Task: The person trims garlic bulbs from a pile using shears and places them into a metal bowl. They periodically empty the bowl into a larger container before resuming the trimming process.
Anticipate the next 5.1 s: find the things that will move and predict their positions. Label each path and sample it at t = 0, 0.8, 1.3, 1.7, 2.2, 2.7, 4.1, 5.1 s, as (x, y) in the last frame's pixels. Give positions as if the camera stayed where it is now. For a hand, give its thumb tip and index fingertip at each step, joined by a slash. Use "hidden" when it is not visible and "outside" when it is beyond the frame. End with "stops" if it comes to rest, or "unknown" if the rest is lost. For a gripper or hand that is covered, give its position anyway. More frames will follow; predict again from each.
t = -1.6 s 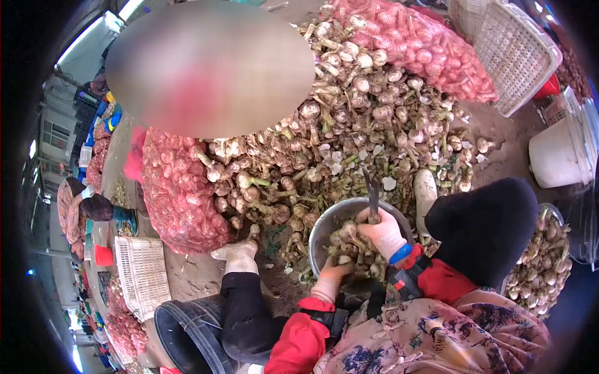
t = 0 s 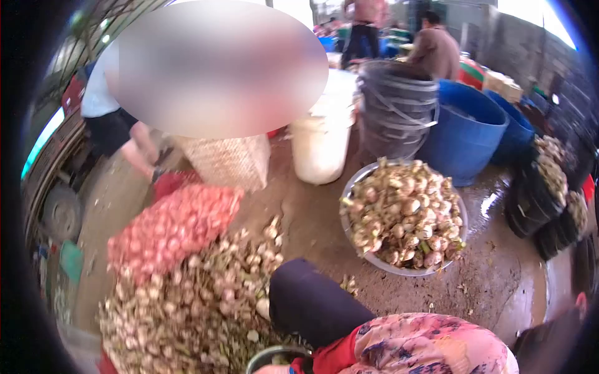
dark metal trimming blade: hidden outside outside outside (256, 371) (252, 373) outside (253, 368)
left hand: outside/(236, 373) outside outside outside outside outside outside outside

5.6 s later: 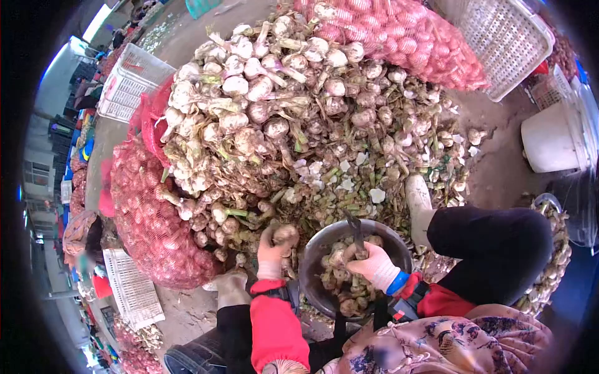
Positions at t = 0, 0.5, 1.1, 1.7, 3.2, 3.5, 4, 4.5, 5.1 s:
dark metal trimming blade: (357, 236) (367, 247) (334, 320) (342, 304) (358, 230) (339, 248) (319, 309) (366, 237) (345, 263)
garlic bulb: (285, 236) (327, 290) (329, 308) (339, 312) hidden hidden hidden hidden hidden
garlic bulb: hidden hidden hidden (306, 277) (280, 252) (285, 246) (310, 294) (320, 324) (307, 316)
left hand: (292, 242)/(282, 227) (348, 308)/(315, 274) (312, 305)/(320, 291) (360, 319)/(329, 299) (283, 257)/(273, 253) (294, 250)/(279, 242) (334, 309)/(304, 285) (352, 332)/(316, 316) (316, 328)/(308, 317)
right hand: (346, 268)/(345, 253) (349, 292)/(337, 270) (367, 307)/(354, 299) (365, 294)/(353, 286) (350, 263)/(350, 252) (338, 275)/(336, 266) (349, 297)/(341, 290) (372, 261)/(369, 251) (354, 272)/(352, 262)

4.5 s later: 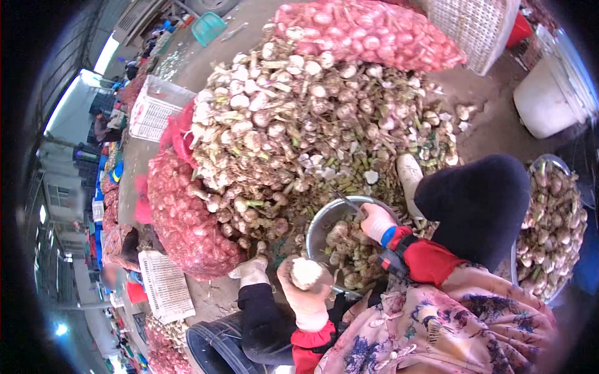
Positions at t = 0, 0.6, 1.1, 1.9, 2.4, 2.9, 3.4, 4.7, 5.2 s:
dark metal trimming blade: (352, 206) (338, 233) (347, 202) (326, 212) (327, 217) (336, 211) (333, 203) hidden hidden
garlic bulb: (305, 273) (294, 264) hidden hidden hidden hidden hidden hidden hidden
garlic bulb: hidden hidden (286, 247) (268, 268) outside hidden hidden hidden hidden
left hand: (327, 275)/(296, 259) (295, 267)/(290, 259) (290, 242)/(288, 243) (272, 272)/(259, 260) (292, 372)/(284, 373) (267, 242)/(259, 236) (272, 241)/(273, 240) unknown
right hand: (359, 227)/(357, 219) (347, 240)/(346, 232) (342, 232)/(344, 221) (326, 245)/(325, 232) (329, 248)/(327, 237) (332, 242)/(332, 231) (327, 234)/(329, 230) unknown

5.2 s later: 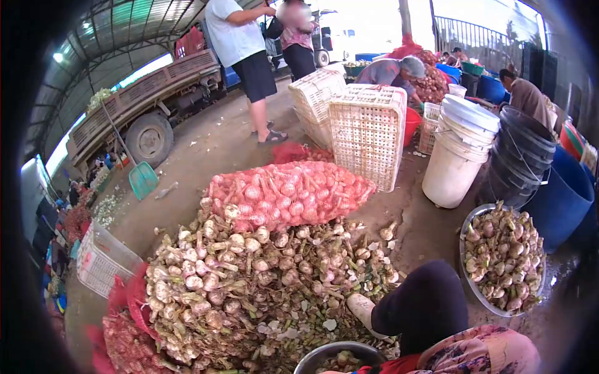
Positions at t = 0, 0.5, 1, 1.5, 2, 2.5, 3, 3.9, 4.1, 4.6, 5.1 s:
dark metal trimming blade: hidden outside outside (320, 359) outside (312, 357) (311, 365) outside (312, 359) outside (326, 347)

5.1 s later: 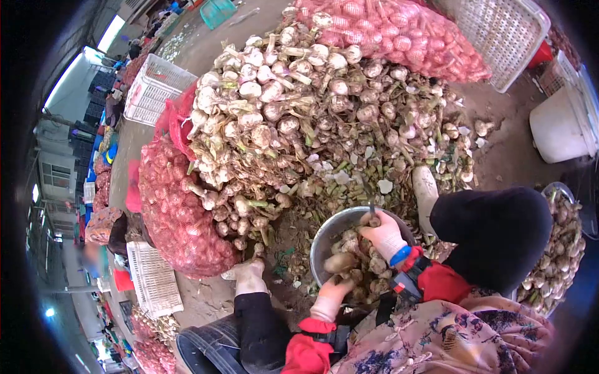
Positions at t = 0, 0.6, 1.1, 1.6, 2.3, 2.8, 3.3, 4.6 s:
dark metal trimming blade: (373, 213) (362, 206) (351, 225) (347, 244) (334, 293) (334, 279) (363, 234) (318, 289)
garlic bulb with stalk: (283, 200) (279, 191) (318, 241) (317, 293) (328, 298) (276, 298) (295, 270) (362, 228)
left hand: (351, 279)/(351, 271) (287, 199)/(282, 196) (323, 249)/(299, 233) (338, 305)/(304, 276) (351, 305)/(318, 283) (279, 300)/(280, 281) (309, 267)/(301, 257) (325, 283)/(305, 263)
right hand: (361, 229)/(362, 221) (347, 229)/(348, 224) (332, 251)/(329, 229) (340, 276)/(333, 266) (360, 280)/(350, 272) (348, 274)/(344, 267) (360, 243)/(360, 234) (351, 274)/(340, 267)

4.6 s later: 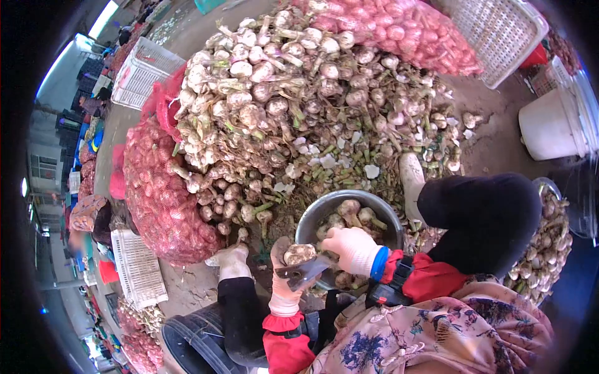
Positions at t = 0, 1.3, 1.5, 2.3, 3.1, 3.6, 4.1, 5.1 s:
dark metal trimming blade: (305, 272) (348, 223) (348, 201) (310, 228) (355, 202) (312, 262) (347, 209) (335, 216)
garlic bulb with stalk: (264, 217) (264, 217) (264, 217) (274, 220) (316, 287) (284, 265) hidden hidden
garlic bulb with green stalk: (248, 213) (248, 213) (248, 213) (248, 213) (248, 213) (248, 213) (285, 229) (306, 248)
left hand: (313, 265)/(291, 244) (313, 264)/(302, 253) (297, 254)/(292, 244) (283, 225)/(268, 214) (336, 291)/(299, 269) (281, 276)/(284, 261) (286, 238)/(277, 226) (313, 254)/(304, 235)
right hand: (338, 256)/(327, 249) (347, 231)/(345, 219) (343, 225)/(346, 212) (326, 236)/(324, 226) (368, 218)/(365, 214) (330, 258)/(324, 249) (343, 224)/(345, 212) (328, 255)/(322, 248)

